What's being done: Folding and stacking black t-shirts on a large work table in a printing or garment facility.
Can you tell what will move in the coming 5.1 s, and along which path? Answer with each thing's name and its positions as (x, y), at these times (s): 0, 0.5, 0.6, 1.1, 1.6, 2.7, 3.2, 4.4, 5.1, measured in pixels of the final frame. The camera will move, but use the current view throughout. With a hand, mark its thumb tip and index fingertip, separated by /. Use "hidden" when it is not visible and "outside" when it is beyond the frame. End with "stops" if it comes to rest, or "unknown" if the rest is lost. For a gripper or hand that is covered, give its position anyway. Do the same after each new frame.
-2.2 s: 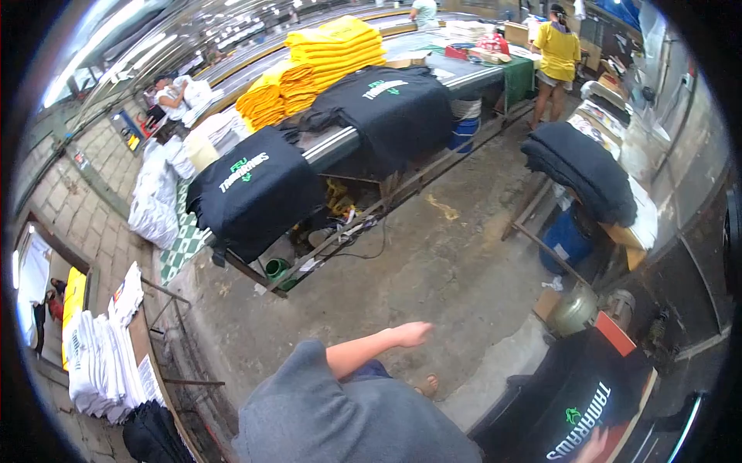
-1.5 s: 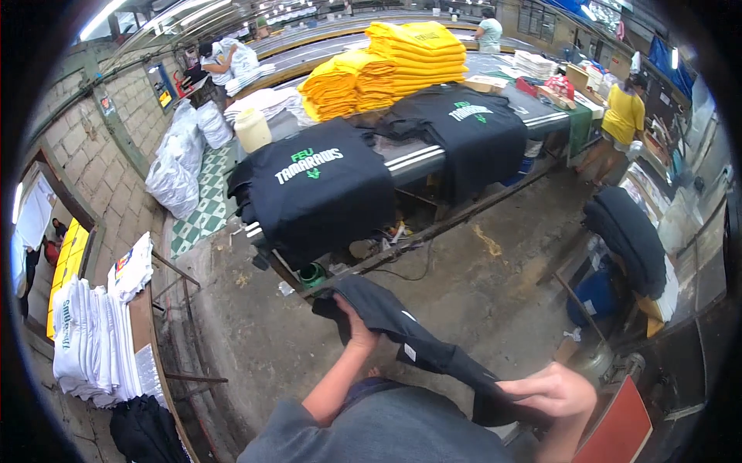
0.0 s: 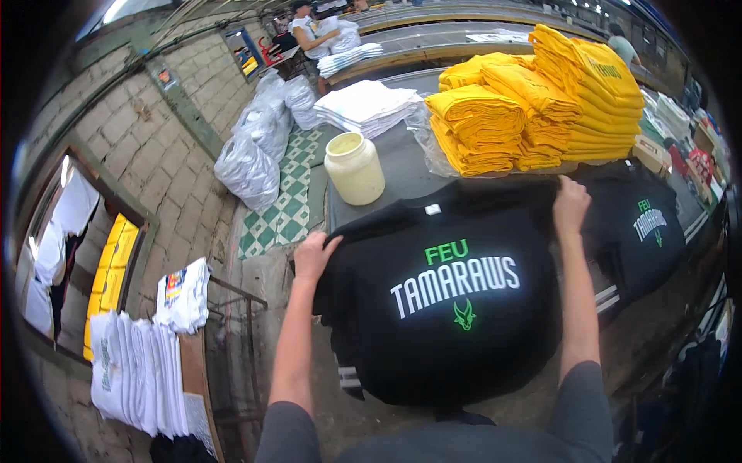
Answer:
black printed t-shirt: (446, 289) (430, 288) (426, 283) (439, 295) stops
black printed t-shirt: hidden hidden hidden outside outside outside outside outside (657, 306)
left hand: (339, 238)/(322, 245) (320, 270)/(307, 276) (302, 259)/(293, 259) (366, 245)/(360, 226) (476, 393)/(493, 389) outside outside (557, 408)/(563, 410) (659, 195)/(652, 188)
right hand: (561, 191)/(564, 178) (493, 220)/(497, 205) (492, 222)/(497, 203) outside outside outside outside unknown

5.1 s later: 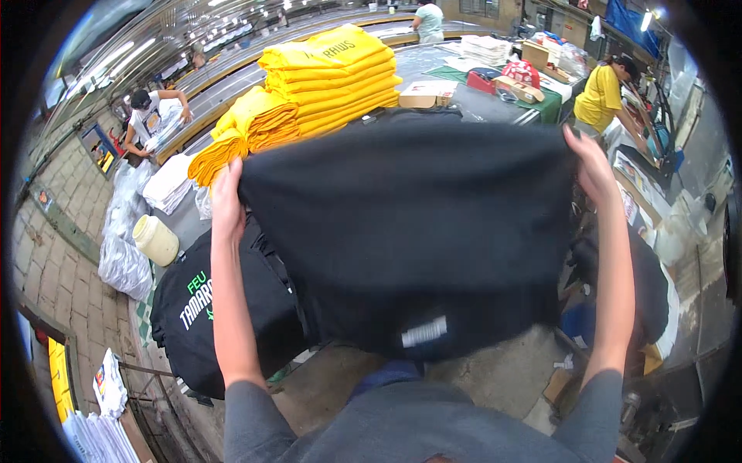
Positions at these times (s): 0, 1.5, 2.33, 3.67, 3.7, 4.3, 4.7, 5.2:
black printed t-shirt: (412, 231) (391, 194) (408, 190) (391, 191) (393, 190) (406, 182) (398, 172) (395, 169)
left hand: (235, 159)/(242, 154) (354, 263)/(355, 263) (291, 227)/(286, 232) (443, 279)/(444, 282) (440, 282)/(442, 284) (436, 286)/(429, 288) (342, 257)/(342, 255) (287, 199)/(291, 202)
right hand: (568, 126)/(556, 126) (471, 147)/(470, 145) (470, 136)/(471, 134) (460, 278)/(445, 265) (461, 282)/(448, 269) (467, 282)/(461, 278) (450, 265)/(440, 260) (425, 184)/(420, 184)

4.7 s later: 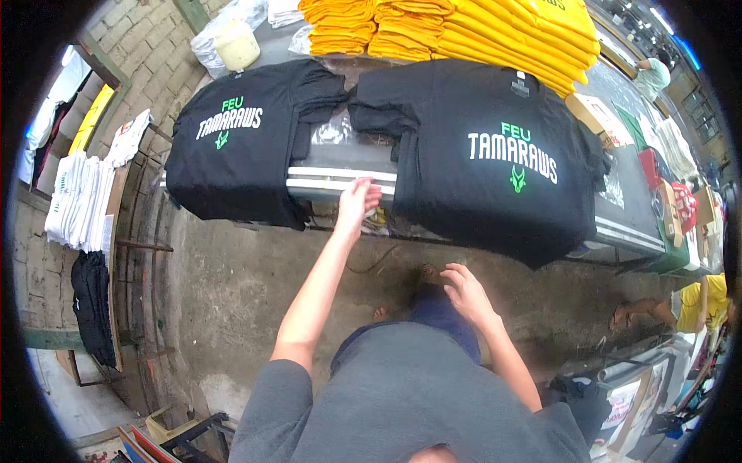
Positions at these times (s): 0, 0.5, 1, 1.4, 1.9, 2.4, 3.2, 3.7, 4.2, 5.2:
black printed t-shirt: (499, 156) (503, 150) (496, 132) (493, 152) (494, 132) (497, 152) (496, 150) (492, 133) (495, 147) (495, 127)
bundle of black t-shirts: (496, 162) (496, 162) (496, 162) (479, 162) (486, 156) (485, 169) (482, 165) stops
left hand: (366, 181)/(372, 178) (372, 85)/(376, 90) (367, 81)/(354, 69) (395, 98)/(386, 71) (436, 44)/(438, 53) (379, 102)/(366, 92) (392, 64)/(389, 53) (366, 60)/(358, 65) (379, 81)/(376, 74) (361, 95)/(358, 91)
right hand: (448, 288)/(445, 274) (511, 195)/(507, 191) (478, 129)/(473, 124) (479, 111)/(481, 106) (448, 100)/(478, 66) (496, 119)/(516, 102) (492, 110)/(502, 100) (475, 89)/(479, 82) (485, 105)/(505, 96) (482, 98)/(483, 83)

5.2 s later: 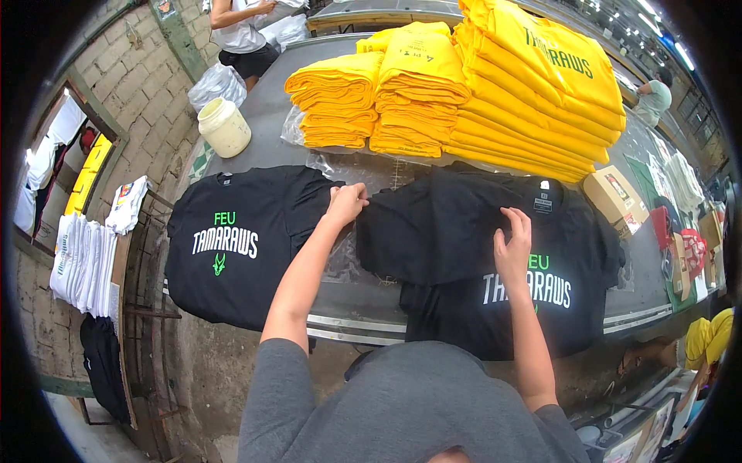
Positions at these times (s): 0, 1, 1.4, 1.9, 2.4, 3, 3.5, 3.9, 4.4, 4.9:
left hand: (365, 204)/(361, 199) (387, 192)/(382, 192) (403, 208)/(393, 203) (425, 183)/(418, 165) (420, 178)/(413, 182) (366, 216)/(358, 206) (471, 177)/(468, 184) (382, 207)/(380, 200) (398, 203)/(394, 197) (408, 182)/(402, 187)
right hand: (502, 230)/(505, 211) (510, 226)/(524, 202) (459, 223)/(465, 202) (506, 231)/(526, 204) (454, 219)/(474, 185) (485, 236)/(502, 203) (450, 216)/(478, 172) (484, 237)/(502, 207) (485, 236)/(505, 205) (460, 229)/(498, 195)

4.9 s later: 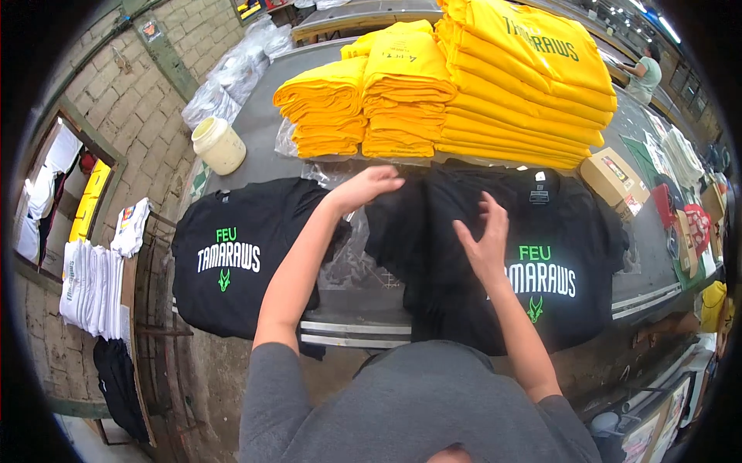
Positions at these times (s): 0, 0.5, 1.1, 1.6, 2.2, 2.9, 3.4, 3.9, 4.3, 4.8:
black printed t-shirt: (519, 260) (517, 262) (522, 262) (527, 260) (525, 261) (559, 262) (571, 263) (562, 272) (529, 368) (369, 445)
bundle of black t-shirts: (504, 260) (502, 262) (505, 261) (513, 259) (512, 259) (552, 261) (567, 265) (558, 274) (533, 366) (369, 445)
left hand: (402, 185)/(397, 190) (388, 198)/(378, 189) (380, 187)/(378, 183) (465, 170)/(469, 169) (448, 210)/(431, 202) (511, 279)/(526, 249) (519, 300)/(533, 279) (519, 299)/(512, 266) (411, 326)/(411, 297) (227, 340)/(217, 317)
right hand: (457, 228)/(493, 191) (478, 229)/(497, 202) (479, 229)/(499, 201) (443, 231)/(484, 191) (478, 225)/(486, 202) (572, 236)/(584, 194) (588, 219)/(573, 182) (616, 241)/(622, 226) (654, 338)/(658, 337) (617, 434)/(624, 425)

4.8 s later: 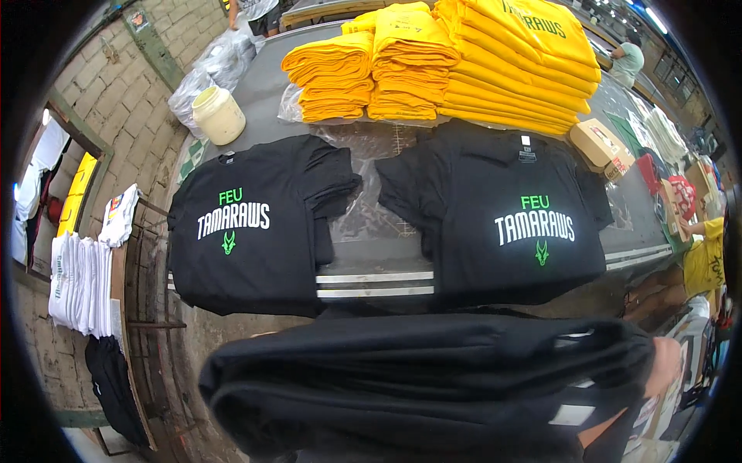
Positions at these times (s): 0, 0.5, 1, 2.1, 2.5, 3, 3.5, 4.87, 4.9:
black printed t-shirt: (429, 382) (370, 267) (377, 248) (413, 243) (405, 247) (397, 248) stops
bundle of black t-shirts: (429, 382) (372, 264) (381, 248) (412, 240) (415, 242) (409, 242) (430, 239) (413, 244) (417, 244)
left hand: (242, 297)/(230, 272) (267, 207)/(252, 200) (259, 217)/(251, 214) (388, 187)/(413, 200) (392, 197)/(384, 184) (374, 207)/(375, 210) (375, 196)/(391, 199) (349, 249)/(356, 245) (350, 247)/(356, 244)
right hand: (649, 352)/(654, 340) (440, 165)/(444, 130) (474, 235)/(497, 202) (449, 221)/(464, 189) (531, 202)/(532, 205) (517, 209)/(521, 192) (462, 161)/(457, 156) (535, 209)/(538, 211) (540, 200)/(543, 204)

